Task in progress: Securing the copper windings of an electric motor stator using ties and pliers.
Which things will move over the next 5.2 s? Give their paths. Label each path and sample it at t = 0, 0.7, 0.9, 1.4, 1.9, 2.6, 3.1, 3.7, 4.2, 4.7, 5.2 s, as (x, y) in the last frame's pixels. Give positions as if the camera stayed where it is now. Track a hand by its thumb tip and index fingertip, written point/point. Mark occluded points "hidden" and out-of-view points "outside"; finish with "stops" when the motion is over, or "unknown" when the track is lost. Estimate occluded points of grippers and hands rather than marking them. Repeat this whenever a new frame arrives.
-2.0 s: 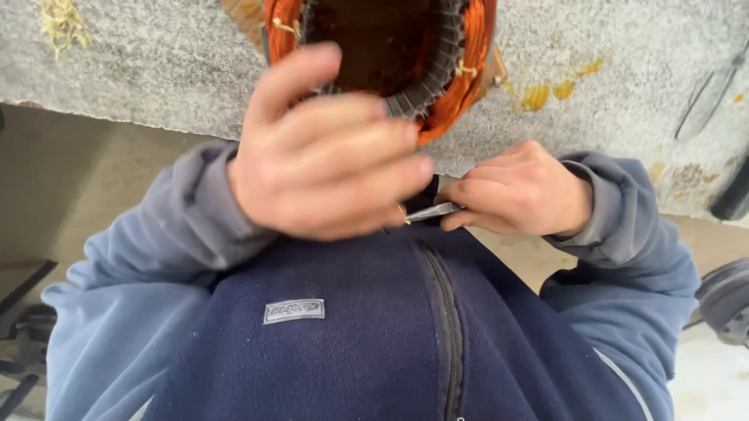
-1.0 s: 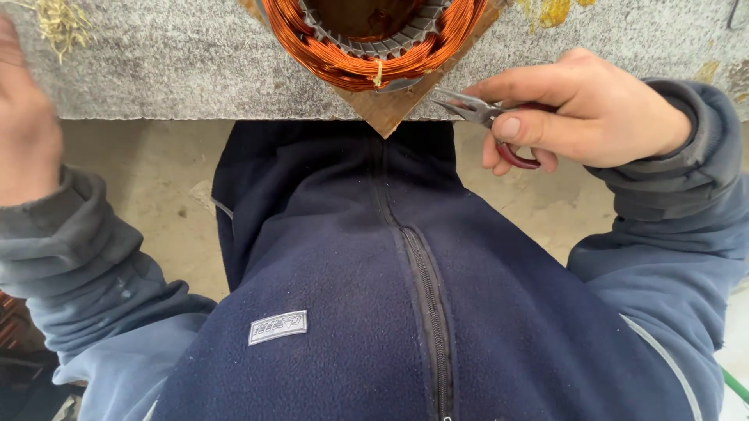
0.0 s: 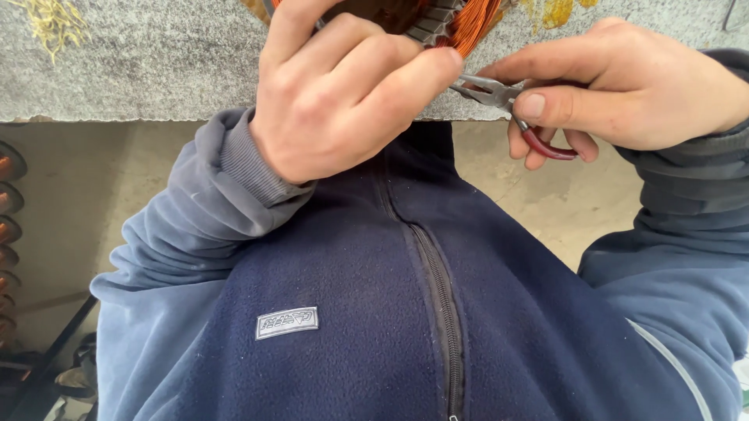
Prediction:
red-handled needle-nose pliers: (508, 98) (507, 99) (500, 89) (507, 69) (497, 82) (470, 143) (451, 185) (454, 130) (441, 125) (452, 104) (439, 103)
stator with copper windings: (392, 14) (395, 18) (393, 16) (408, 16) outside (407, 11) (406, 14) outside outside outside outside
left hand: (387, 72)/(432, 50) (395, 85)/(422, 66) (386, 81)/(415, 61) (401, 82)/(416, 68) (413, 85)/(429, 82) (406, 80)/(434, 56) (396, 89)/(425, 72) (377, 65)/(407, 44) (376, 52)/(404, 38) (376, 64)/(415, 51) (391, 74)/(415, 66)
right hand: (530, 101)/(486, 81) (525, 96)/(490, 91) (521, 84)/(491, 81) (494, 90)/(514, 50) (484, 80)/(500, 52) (486, 70)/(494, 51) (450, 151)/(473, 131) (473, 145)/(452, 112) (458, 157)/(446, 132) (463, 126)/(416, 89) (453, 124)/(417, 99)

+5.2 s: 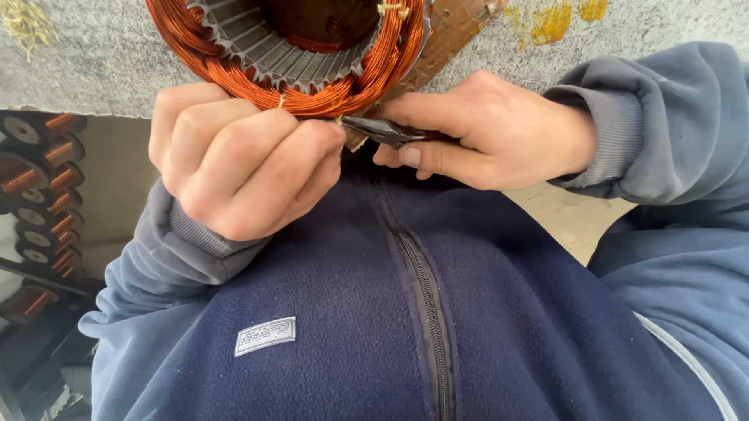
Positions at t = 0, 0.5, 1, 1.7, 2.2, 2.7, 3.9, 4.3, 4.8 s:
red-handled needle-nose pliers: (394, 133) (394, 139) (394, 122) (409, 201) (397, 255) (408, 143) (417, 146) (407, 141) (406, 137)
stator with copper windings: (290, 33) (289, 25) (270, 34) (292, 22) (307, 12) (317, 16) (337, 35) (323, 40) (328, 40)
short yellowish string tie: (339, 119) (338, 124) (339, 134) hidden hidden (357, 139) (377, 144) stops
left hand: (320, 121)/(331, 120) (326, 131)/(320, 130) (291, 136)/(282, 132) (308, 105)/(314, 83) (312, 128)/(331, 124) (342, 152)/(350, 150) (328, 168)/(366, 145) (322, 165)/(359, 143) (366, 134)/(369, 93)
right hand: (409, 156)/(373, 130) (408, 156)/(365, 130) (383, 154)/(429, 125) (389, 175)/(424, 152) (406, 282)/(379, 274) (418, 177)/(396, 157) (430, 173)/(410, 156) (411, 176)/(405, 143) (400, 143)/(423, 109)

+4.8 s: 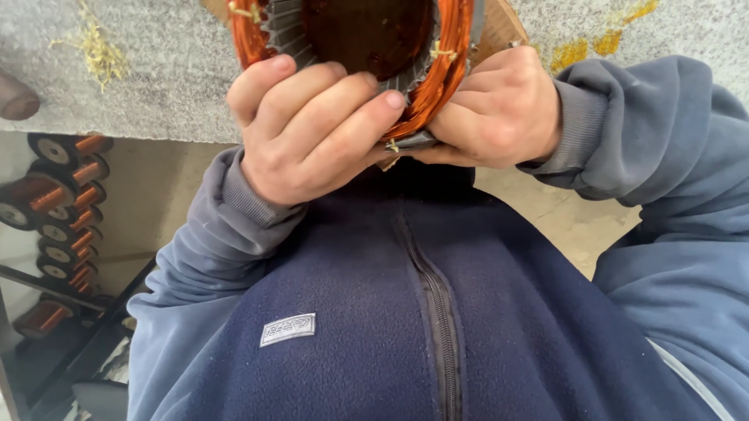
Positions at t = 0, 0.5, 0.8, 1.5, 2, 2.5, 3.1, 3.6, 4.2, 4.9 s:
red-handled needle-nose pliers: (421, 140) (428, 134) (445, 191) (435, 160) (445, 154) (595, 34) outside (501, 187) (450, 155) (457, 159)
stator with copper windings: (357, 44) (366, 47) (365, 35) (354, 27) (410, 38) (410, 38) (410, 38) (410, 38) (404, 25) (410, 25)
short yellowish string tie: (392, 146) (405, 143) (391, 138) (377, 158) (367, 173) (228, 128) (2, 55) stops
left hand: (387, 133)/(394, 93) (387, 120)/(404, 97) (373, 117)/(388, 91) (351, 128)/(382, 124) (361, 181)/(370, 175) (84, 91)/(80, 60) (23, 87)/outside (204, 76)/(200, 65) (379, 111)/(404, 98) (384, 119)/(410, 106)
right hand: (415, 146)/(439, 114) (426, 123)/(431, 97) (425, 151)/(448, 139) (424, 146)/(462, 122) (441, 168)/(448, 126) (522, 89)/(547, 54) outside (504, 198)/(486, 180) (463, 181)/(431, 164) (479, 174)/(433, 156)

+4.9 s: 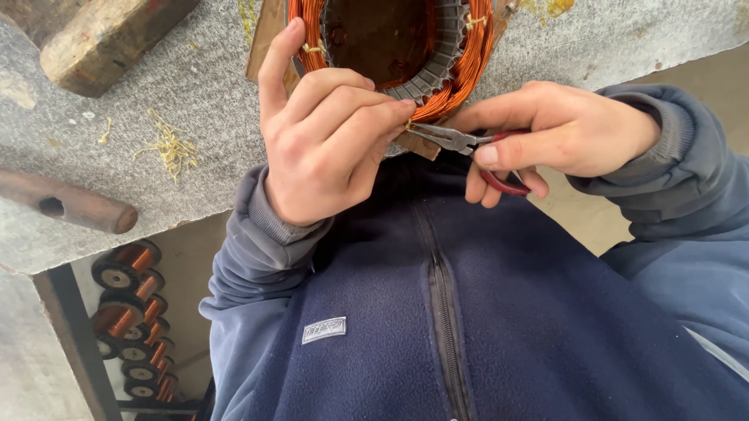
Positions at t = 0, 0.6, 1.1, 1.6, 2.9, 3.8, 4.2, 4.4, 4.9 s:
red-handled needle-nose pliers: (465, 144) (464, 143) (471, 139) (455, 140) (430, 187) (432, 206) (440, 194) (466, 165) (467, 150)
stator with copper windings: (392, 41) (393, 39) (391, 37) (397, 51) (390, 78) (386, 71) stops
short yellowish string tie: (408, 125) (408, 125) (408, 125) (410, 148) (392, 207) (254, 209) (206, 210) (180, 211) hidden
left hand: (387, 120)/(405, 103) (386, 124)/(405, 105) (398, 127)/(406, 110) (388, 141)/(409, 120) (391, 139)/(398, 123) (400, 247)/(399, 202) (292, 193)/(309, 185) (198, 165)/(196, 159) (349, 140)/(368, 120)
right hand: (487, 151)/(444, 148) (483, 154)/(433, 141) (487, 138)/(435, 133) (449, 161)/(437, 126) (444, 130)/(429, 118) (433, 225)/(430, 205) (449, 214)/(428, 208) (469, 182)/(447, 182) (479, 160)/(450, 151)

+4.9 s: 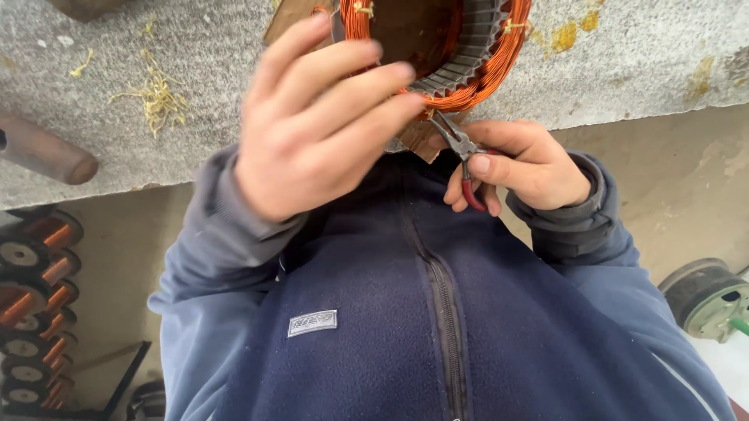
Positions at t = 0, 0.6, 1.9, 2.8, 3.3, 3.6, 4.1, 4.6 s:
red-handled needle-nose pliers: (463, 146) (463, 144) (430, 166) (488, 123) (587, 54) outside (497, 84) (435, 150)
stator with copper windings: (431, 33) (435, 32) (421, 37) (431, 25) (463, 16) (448, 24) (379, 39) (346, 53)
short yellowish string tie: (429, 113) (429, 113) (429, 113) (426, 159) hidden hidden hidden hidden
left hand: (373, 107)/(402, 88) (405, 104)/(418, 93) (388, 110)/(408, 91) (390, 155)/(391, 158) (131, 106)/(126, 97) (331, 155)/(286, 79) (262, 83)/outside (301, 79)/(290, 11)
right hand: (476, 156)/(444, 145) (483, 148)/(447, 130) (434, 152)/(446, 130) (463, 128)/(473, 121) (540, 74)/(569, 52) (563, 5)/outside (468, 99)/(472, 61) (430, 160)/(417, 140)

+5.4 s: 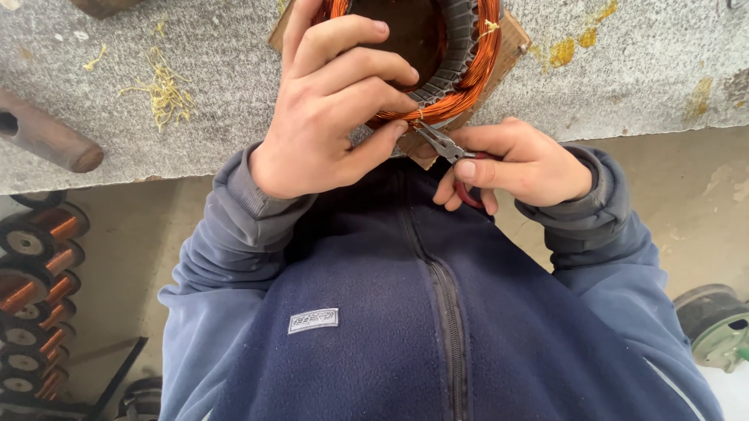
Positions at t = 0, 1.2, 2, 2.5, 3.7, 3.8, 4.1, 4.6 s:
red-handled needle-nose pliers: (452, 152) (438, 142) (476, 145) (462, 138) (467, 140) (467, 140) (467, 138) (449, 134)
stator with copper windings: (410, 44) (399, 56) (414, 48) (414, 48) (423, 35) (423, 36) (423, 36) (419, 43)
short yellowish string tie: (419, 118) (406, 134) (417, 136) (367, 159) hidden hidden hidden hidden
left hand: (387, 123)/(396, 111) (378, 133)/(390, 119) (406, 147)/(395, 141) (358, 159)/(356, 155) (416, 116)/(435, 102) (414, 115)/(436, 102) (407, 119)/(437, 106) (393, 125)/(426, 112)
right hand: (462, 165)/(428, 146) (425, 146)/(454, 139) (455, 151)/(466, 136) (447, 148)/(459, 135) (477, 151)/(460, 154) (480, 149)/(459, 154) (478, 145)/(458, 156) (440, 151)/(458, 140)

